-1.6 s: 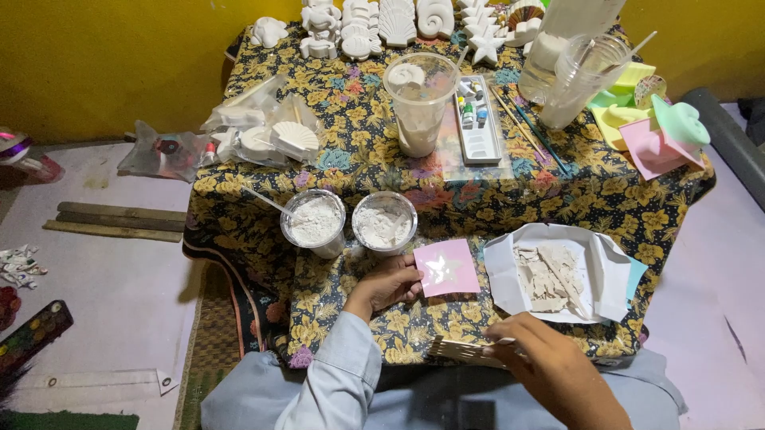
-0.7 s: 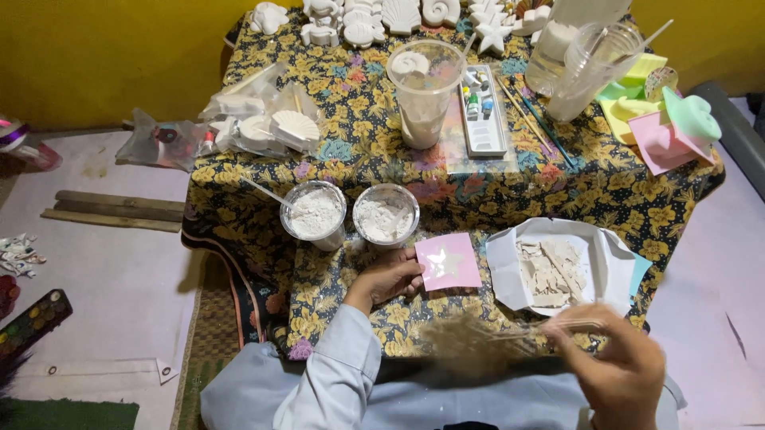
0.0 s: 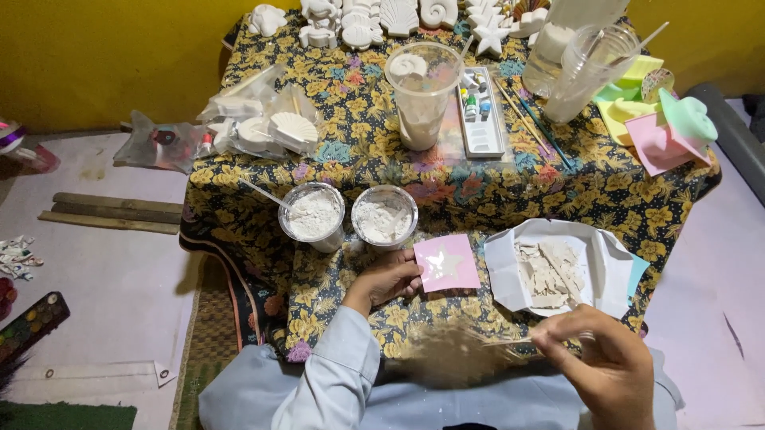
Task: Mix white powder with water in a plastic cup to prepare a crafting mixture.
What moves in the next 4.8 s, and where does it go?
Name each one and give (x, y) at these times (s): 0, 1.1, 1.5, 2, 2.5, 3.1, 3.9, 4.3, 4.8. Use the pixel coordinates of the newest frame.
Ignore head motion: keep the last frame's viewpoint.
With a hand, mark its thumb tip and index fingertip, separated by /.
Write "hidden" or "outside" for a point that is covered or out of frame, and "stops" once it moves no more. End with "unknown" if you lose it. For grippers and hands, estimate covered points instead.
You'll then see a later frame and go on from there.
popsicle stick fan: (460, 354) (522, 243) (466, 359) (466, 335) (490, 311) (471, 335) (478, 321) (469, 343) (449, 366)
right hand: (539, 342)/(552, 335) (568, 282)/(587, 288) (534, 330)/(545, 322) (529, 324)/(545, 317) (554, 325)/(572, 323) (538, 337)/(549, 333) (537, 346)/(547, 333) (529, 358)/(557, 366) (522, 359)/(547, 363)

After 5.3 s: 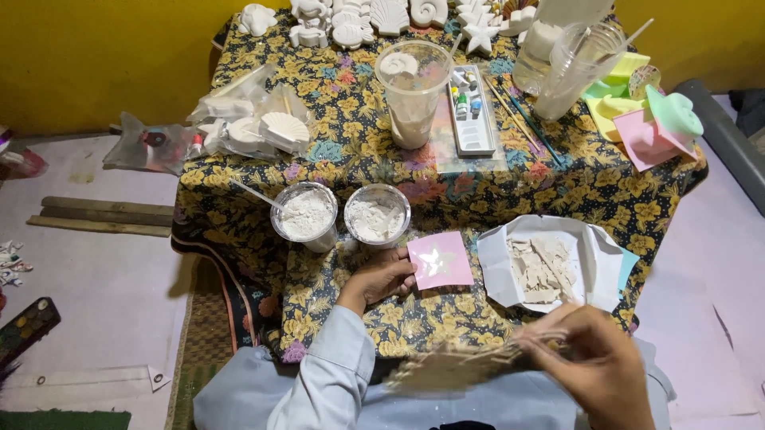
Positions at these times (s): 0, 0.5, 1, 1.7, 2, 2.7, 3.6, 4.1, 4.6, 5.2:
popsicle stick fan: (452, 365) (459, 362) (488, 313) (481, 324) (506, 240) (473, 324) (467, 323) (510, 270) (531, 234) (474, 292)
right hand: (527, 356)/(545, 343) (544, 339)/(559, 325) (550, 330)/(560, 318) (552, 342)/(562, 331) (551, 322)/(571, 325) (514, 321)/(504, 310) (489, 334)/(499, 307) (555, 302)/(573, 299) (545, 301)/(559, 299) (524, 294)/(534, 278)

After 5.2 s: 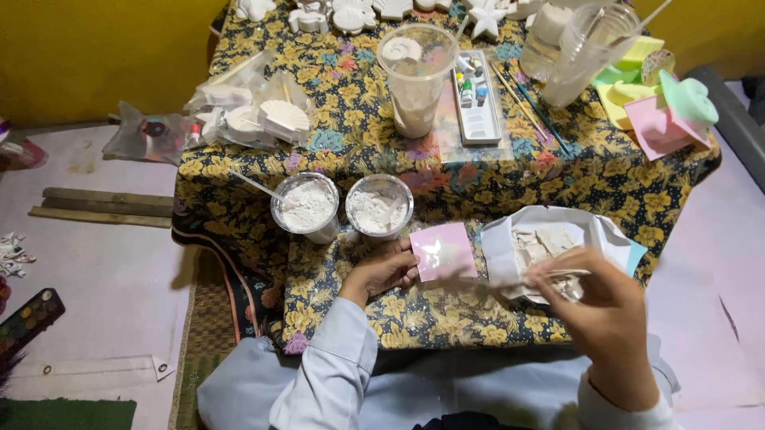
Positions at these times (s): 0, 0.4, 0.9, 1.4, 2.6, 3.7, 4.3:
popsicle stick fan: (478, 287) (458, 330) (474, 307) (519, 240) (530, 220) (453, 344) (502, 234)
right hand: (530, 289)/(541, 272) (519, 308)/(533, 302) (525, 308)/(535, 288) (544, 270)/(553, 279) (550, 284)/(565, 298) (522, 329)/(531, 323) (554, 318)/(560, 302)

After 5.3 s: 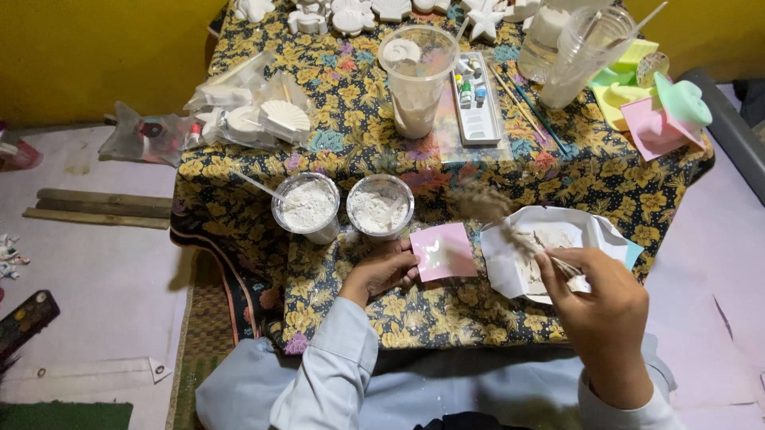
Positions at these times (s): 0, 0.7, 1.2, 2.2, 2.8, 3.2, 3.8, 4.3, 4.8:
popsicle stick fan: (496, 217) (482, 258) (488, 254) (506, 219) (461, 323) (550, 246) (546, 282) (637, 102) (630, 103)
right hand: (541, 258)/(550, 257) (538, 283)/(544, 274) (547, 276)/(549, 281) (544, 286)/(558, 300) (528, 317)/(529, 316) (667, 269)/(661, 283) (633, 276)/(631, 284) (727, 114)/(710, 119) (732, 121)/(700, 155)

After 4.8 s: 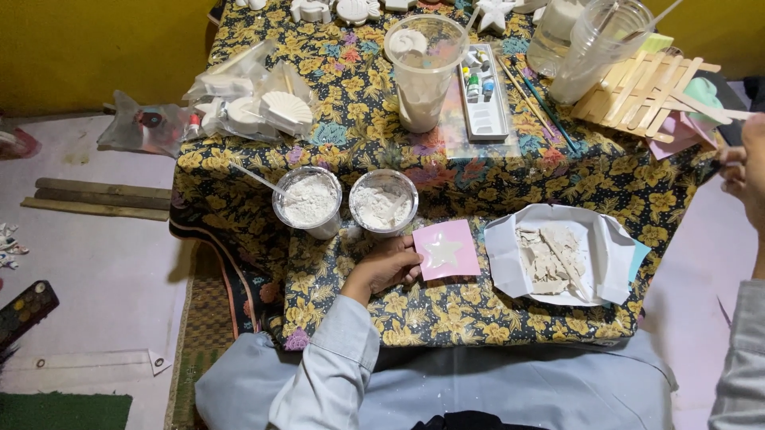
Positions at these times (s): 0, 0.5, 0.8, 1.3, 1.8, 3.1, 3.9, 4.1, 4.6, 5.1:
pink star mold: (446, 250) (443, 247) (444, 246) (444, 247) (444, 247) (459, 258) (349, 76) (355, 59) (399, 65) (416, 75)
large clear plastic mixing cup: (423, 74) (423, 74) (423, 74) (423, 74) (423, 74) (423, 74) (425, 53) (428, 48) (522, 206) (503, 288)
left hand: (424, 259)/(435, 243) (422, 261)/(428, 248) (421, 259)/(429, 243) (418, 259)/(426, 242) (419, 258)/(425, 238) (437, 270)/(442, 238) (323, 88)/(333, 73) (337, 75)/(341, 57) (372, 67)/(386, 55) (423, 50)/(410, 56)
right hand: (751, 115)/(715, 150) (477, 265)/(479, 239) (471, 255)/(475, 226) (471, 260)/(477, 234) (468, 262)/(478, 232) (489, 273)/(487, 241) (406, 91)/(484, 0) (402, 69)/outside (485, 243)/(567, 167) (476, 318)/(537, 253)

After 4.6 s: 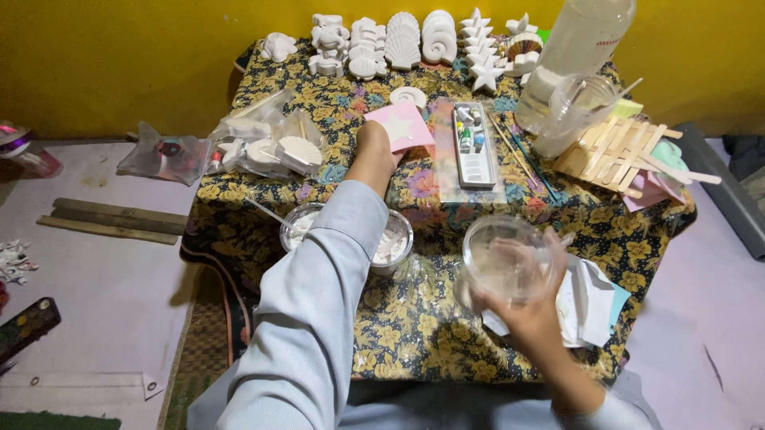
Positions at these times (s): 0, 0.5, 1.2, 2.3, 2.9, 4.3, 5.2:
pink star mold: (399, 127) (415, 136) (401, 137) (407, 157) stops
large clear plastic mixing cup: (507, 265) (490, 341) (461, 346) (443, 320) (447, 294) stops
clear plastic spoon: hidden hidden hidden (391, 246) (391, 246) (413, 241) (429, 228)
left hand: (374, 126)/(388, 116) (421, 115)/(409, 117) (370, 142)/(372, 141) (423, 339)/(427, 289) (391, 301)/(359, 282) (414, 265)/(364, 243) (410, 272)/(369, 244)
right hand: (471, 299)/(546, 232) (464, 370)/(523, 308) (428, 363)/(492, 329) (423, 327)/(476, 298) (524, 318)/(548, 286) (416, 222)/(420, 235) (466, 205)/(454, 211)

